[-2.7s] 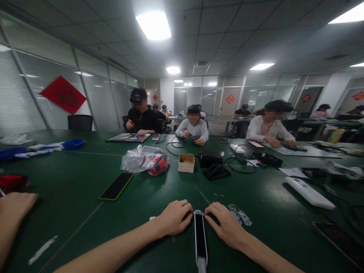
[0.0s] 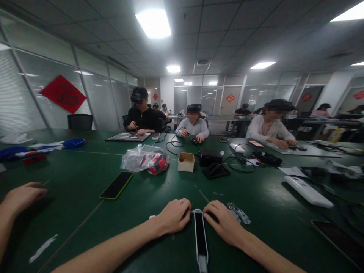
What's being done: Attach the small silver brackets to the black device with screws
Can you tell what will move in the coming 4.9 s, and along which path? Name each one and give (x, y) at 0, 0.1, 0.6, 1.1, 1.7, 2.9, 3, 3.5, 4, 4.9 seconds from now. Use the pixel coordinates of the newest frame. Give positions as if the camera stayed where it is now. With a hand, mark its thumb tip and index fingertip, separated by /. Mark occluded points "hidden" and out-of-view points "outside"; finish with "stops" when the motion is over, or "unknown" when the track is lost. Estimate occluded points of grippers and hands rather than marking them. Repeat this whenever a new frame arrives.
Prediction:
right hand: (204, 213)/(203, 215) (204, 213)/(202, 214) (235, 200)/(233, 201) (236, 202)/(233, 204) (236, 205)/(234, 206) (199, 213)/(197, 214) (198, 214)/(196, 214) (205, 211)/(203, 213) (208, 214)/(205, 213) (208, 214)/(204, 214)

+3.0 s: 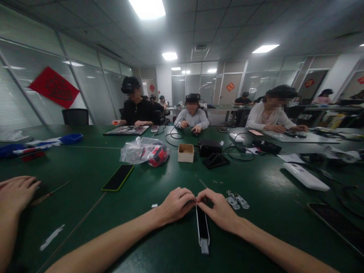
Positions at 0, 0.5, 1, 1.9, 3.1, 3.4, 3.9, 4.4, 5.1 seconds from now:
right hand: (199, 202)/(197, 203) (206, 200)/(204, 201) (209, 202)/(206, 201) (209, 202)/(205, 202) (218, 187)/(217, 188) (238, 189)/(234, 190) (233, 189)/(233, 192) (213, 200)/(213, 202) (211, 200)/(209, 202)

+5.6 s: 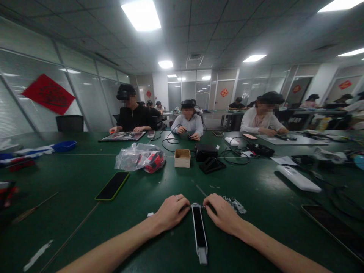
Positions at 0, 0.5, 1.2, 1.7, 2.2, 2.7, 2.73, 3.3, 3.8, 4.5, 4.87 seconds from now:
right hand: (208, 207)/(205, 209) (208, 207)/(206, 208) (205, 208)/(202, 208) (217, 196)/(214, 195) (232, 196)/(225, 198) (232, 196)/(228, 197) (232, 196)/(229, 197) (223, 193)/(223, 196) (188, 204)/(188, 206) (195, 199)/(194, 203) (206, 205)/(204, 207)

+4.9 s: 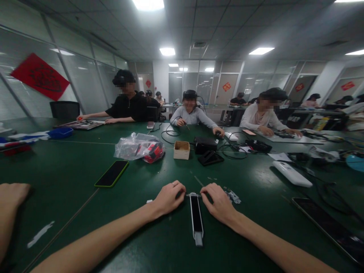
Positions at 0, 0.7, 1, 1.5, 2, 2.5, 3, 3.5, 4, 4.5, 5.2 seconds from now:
left hand: (183, 193)/(185, 194) (182, 196)/(184, 197) (181, 198)/(183, 198) (179, 200)/(180, 199) (183, 198)/(183, 198) (186, 197)/(185, 198) (188, 196)/(186, 198) (190, 194)/(188, 199) (190, 193)/(186, 195) (190, 194)/(187, 196) (189, 197)/(187, 197)
right hand: (204, 194)/(201, 196) (204, 195)/(201, 196) (204, 195)/(201, 197) (204, 196)/(201, 196) (203, 197)/(201, 198) (203, 197)/(200, 198) (204, 197)/(201, 198) (203, 198)/(201, 199) (218, 190)/(218, 187) (234, 189)/(229, 187) (226, 183)/(226, 187)

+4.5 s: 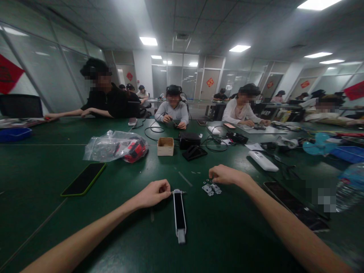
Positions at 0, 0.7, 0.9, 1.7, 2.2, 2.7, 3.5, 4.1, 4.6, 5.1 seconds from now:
right hand: (215, 181)/(211, 180) (208, 177)/(208, 180) (200, 179)/(200, 182) (188, 193)/(186, 194) (187, 191)/(183, 194) (186, 191)/(182, 193) (183, 196)/(180, 192) stops

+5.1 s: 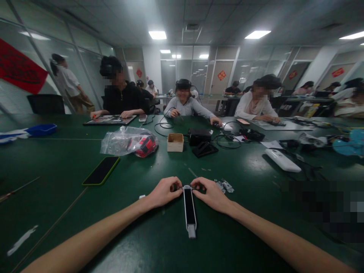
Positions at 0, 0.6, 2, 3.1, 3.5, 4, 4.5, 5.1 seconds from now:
bunch of small silver brackets: (226, 187) (226, 187) (226, 187) (223, 187) (223, 187) (234, 179) (238, 180) hidden
right hand: (194, 190)/(191, 187) (205, 176)/(203, 173) (230, 178)/(224, 179) (219, 183)/(227, 187) (223, 186)/(226, 188) (234, 176)/(236, 179) (240, 179)/(242, 180) (226, 178)/(223, 180)

